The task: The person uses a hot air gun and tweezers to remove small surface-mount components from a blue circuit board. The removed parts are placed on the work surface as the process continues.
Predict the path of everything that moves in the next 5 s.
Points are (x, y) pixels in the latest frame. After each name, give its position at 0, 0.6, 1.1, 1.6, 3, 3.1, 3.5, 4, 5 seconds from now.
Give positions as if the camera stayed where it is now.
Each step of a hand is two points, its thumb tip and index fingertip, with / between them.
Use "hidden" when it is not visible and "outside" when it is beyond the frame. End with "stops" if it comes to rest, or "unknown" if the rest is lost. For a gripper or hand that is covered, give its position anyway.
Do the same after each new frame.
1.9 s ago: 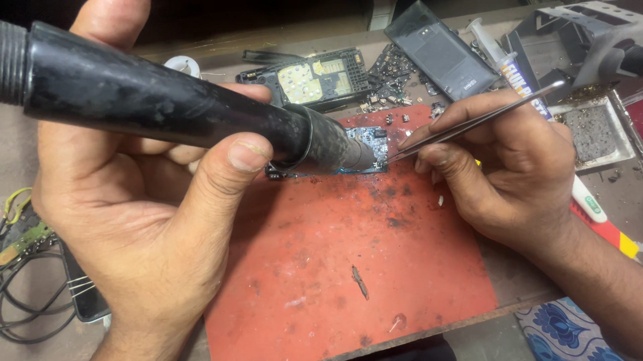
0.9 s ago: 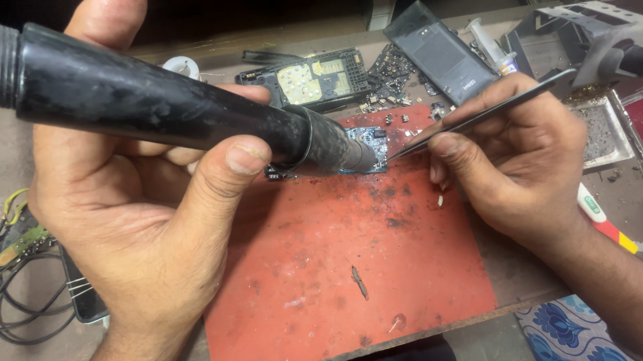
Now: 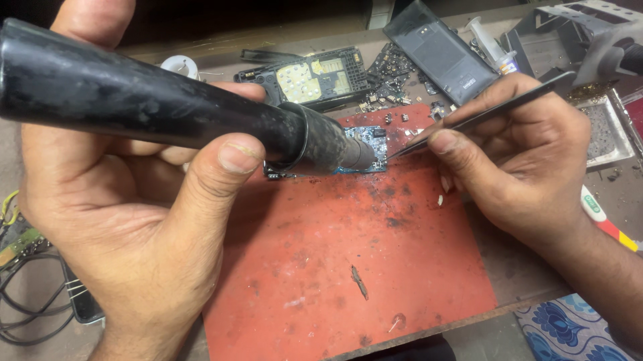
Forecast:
metal tweezers: (481, 115) (478, 118) (475, 120) (513, 93) (494, 156) (493, 156) (487, 158) (488, 158) (483, 160)
left hand: (257, 139)/(125, 25) (254, 137)/(133, 42) (254, 137)/(125, 20) (235, 142)/(103, 29) (251, 127)/(150, 46) (254, 129)/(154, 54) (252, 142)/(171, 74) (251, 135)/(161, 70) (246, 141)/(154, 69)
right hand: (440, 134)/(458, 126) (436, 138)/(450, 128) (432, 139)/(446, 129) (476, 110)/(499, 91) (456, 155)/(471, 159) (454, 157)/(470, 159) (448, 158)/(464, 161) (448, 159)/(462, 159) (446, 160)/(465, 165)

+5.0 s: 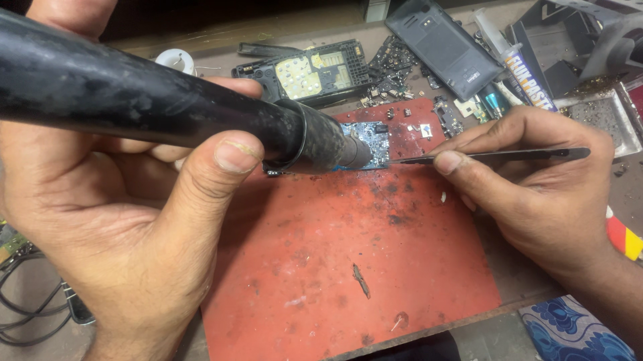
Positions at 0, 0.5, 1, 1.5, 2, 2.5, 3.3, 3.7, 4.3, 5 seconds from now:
left hand: (245, 138)/(145, 60) (246, 131)/(149, 60) (248, 135)/(143, 55) (252, 138)/(134, 38) (253, 134)/(129, 36) (250, 134)/(128, 32) (249, 142)/(145, 55) (249, 131)/(132, 36) (250, 132)/(128, 30) (250, 131)/(121, 27)

